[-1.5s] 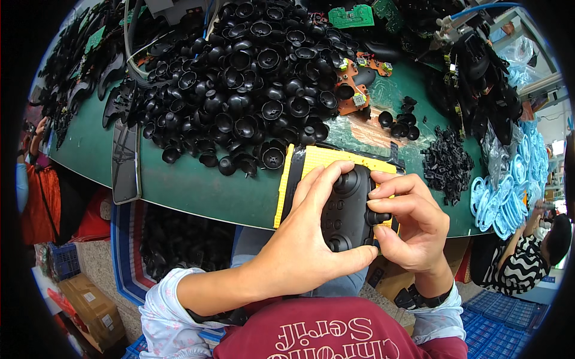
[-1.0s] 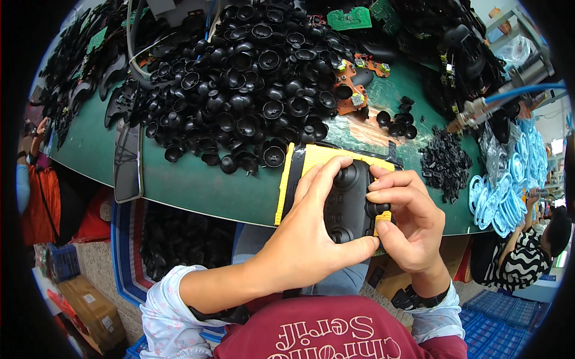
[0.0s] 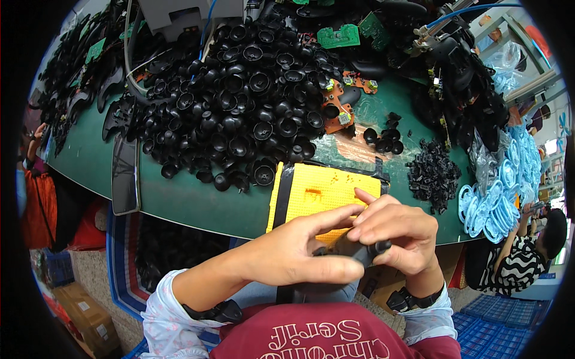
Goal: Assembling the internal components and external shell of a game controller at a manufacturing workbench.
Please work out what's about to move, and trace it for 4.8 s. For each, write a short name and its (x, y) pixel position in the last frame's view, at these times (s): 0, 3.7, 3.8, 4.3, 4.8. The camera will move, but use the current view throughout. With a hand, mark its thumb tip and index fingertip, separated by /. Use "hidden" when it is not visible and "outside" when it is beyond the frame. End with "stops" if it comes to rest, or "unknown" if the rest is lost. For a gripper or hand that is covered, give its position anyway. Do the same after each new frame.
assembled black game controller: (347, 252) (339, 208) (336, 208) (342, 204) (351, 217)
hanging power screwdriver with blue hose: (435, 36) (397, 259) (405, 256) (416, 236) (490, 116)
left hand: (355, 272)/(351, 204) (317, 244)/(337, 187) (315, 245)/(334, 188) (326, 242)/(343, 184) (322, 225)/(331, 204)

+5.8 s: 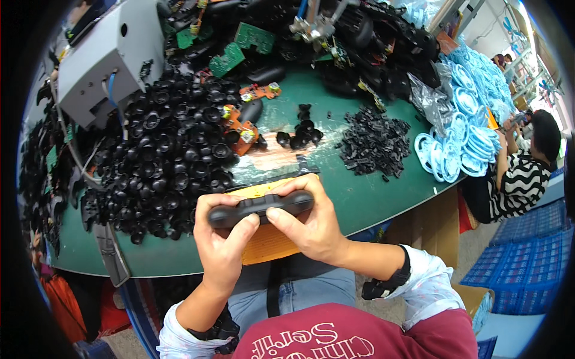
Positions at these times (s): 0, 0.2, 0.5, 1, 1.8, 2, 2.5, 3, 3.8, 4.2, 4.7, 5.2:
assembled black game controller: (261, 208) (186, 286) hidden hidden hidden hidden hidden hidden hidden hidden hidden hidden
orange circuit board: hidden hidden hidden (401, 64) (383, 60) (345, 93) (282, 249) (295, 261) (248, 231) (241, 237) (243, 226) (256, 224)
black controller back shell: hidden hidden hidden hidden (366, 133) (313, 131) (267, 218) (270, 232) (280, 224) (273, 224) (269, 217) (273, 211)
black controller front shell: hidden hidden hidden hidden hidden (299, 115) (274, 164) (257, 117) stops
small black plastic button: hidden hidden hidden hidden hidden hidden hidden hidden hidden hidden (314, 185) (285, 224)
left hand: (251, 219)/(230, 200) (192, 306)/(182, 281) (212, 321)/(215, 288) (218, 298)/(224, 270) (219, 281)/(224, 261) (231, 261)/(231, 237) (274, 262)/(276, 236) (284, 277)/(288, 245) (257, 247)/(246, 228) (240, 243)/(237, 225) (249, 236)/(241, 209) (269, 231)/(259, 202)
right hand: (268, 219)/(276, 193) (335, 217)/(329, 190) (373, 100)/(379, 94) (415, 58)/(411, 56) (404, 55)/(397, 49) (368, 82)/(360, 77) (309, 204)/(297, 189) (301, 208)/(289, 189) (333, 123)/(334, 116) (341, 136)/(338, 130) (319, 190)/(315, 182) (290, 224)/(285, 214)

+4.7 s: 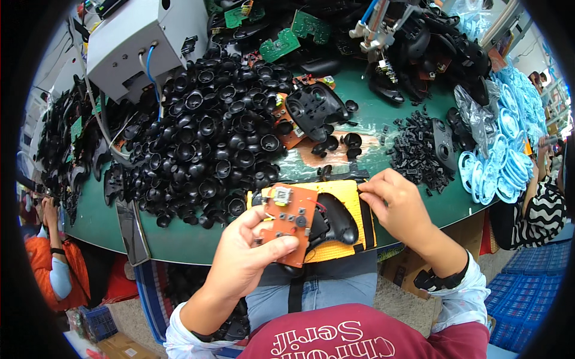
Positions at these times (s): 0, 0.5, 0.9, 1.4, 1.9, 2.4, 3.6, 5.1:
orange circuit board: (287, 224) (302, 224) (307, 223) (318, 218) (317, 226) (333, 202) (320, 219) (317, 221)
black controller back shell: (323, 223) (328, 217) (328, 217) (334, 223) (340, 230) (315, 239) (315, 227) (316, 226)
small black plastic button: (362, 189) (332, 228) (335, 228) (330, 224) (324, 239) hidden hidden hidden
left hand: (294, 237)/(287, 205) (316, 234)/(308, 200) (320, 231)/(308, 201) (322, 233)/(309, 201) (318, 246)/(321, 212) (304, 271)/(308, 210) (308, 270)/(306, 245) (299, 266)/(301, 243)
right hand: (366, 195)/(364, 186) (338, 229)/(334, 218) (338, 233)/(340, 224) (335, 238)/(339, 229) (327, 256)/(318, 194) (355, 186)/(357, 164) (341, 213)/(344, 194) (341, 223)/(335, 209)

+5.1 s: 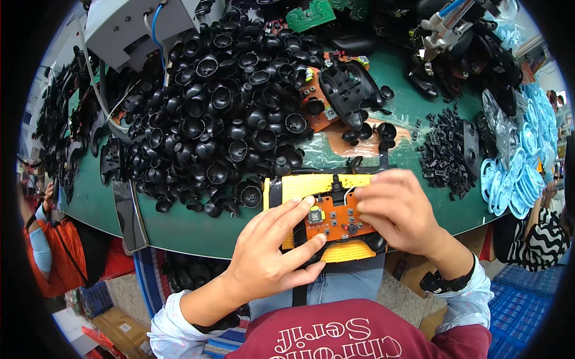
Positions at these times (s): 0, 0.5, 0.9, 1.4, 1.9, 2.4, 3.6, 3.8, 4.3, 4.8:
black shell piece with round holes: (471, 147) (471, 147) (471, 147) (471, 147) (471, 147) (471, 147) (472, 160) (469, 160) (478, 143) (475, 147)
left hand: (314, 263)/(321, 241) (296, 248)/(295, 236) (296, 252)/(294, 241) (298, 249)/(287, 237) (296, 248)/(301, 236) (325, 256)/(338, 236) (323, 258)/(326, 235) (304, 257)/(297, 229) (260, 217)/(259, 208) (302, 160)/(306, 150)
right hand: (365, 221)/(362, 207) (367, 223)/(354, 213) (367, 223)/(354, 213) (364, 225)/(353, 212) (364, 223)/(353, 210) (381, 217)/(380, 190) (459, 116)/(468, 113) (451, 124)/(473, 134) (470, 123)/(484, 116) (367, 163)/(354, 153)

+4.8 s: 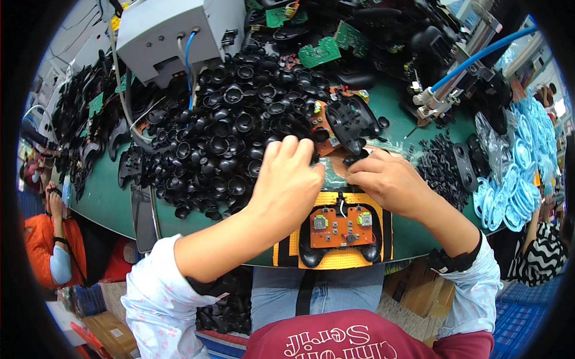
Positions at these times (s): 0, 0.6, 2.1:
black thumbstick cap: (314, 158) (292, 174) (321, 228)
black thumbstick cap: (351, 162) (389, 221) (363, 218)
left hand: (308, 179)/(312, 172) (289, 174)/(298, 166) (321, 239)/(323, 222)
right hand: (363, 183)/(353, 175) (392, 232)/(393, 223) (373, 233)/(370, 223)

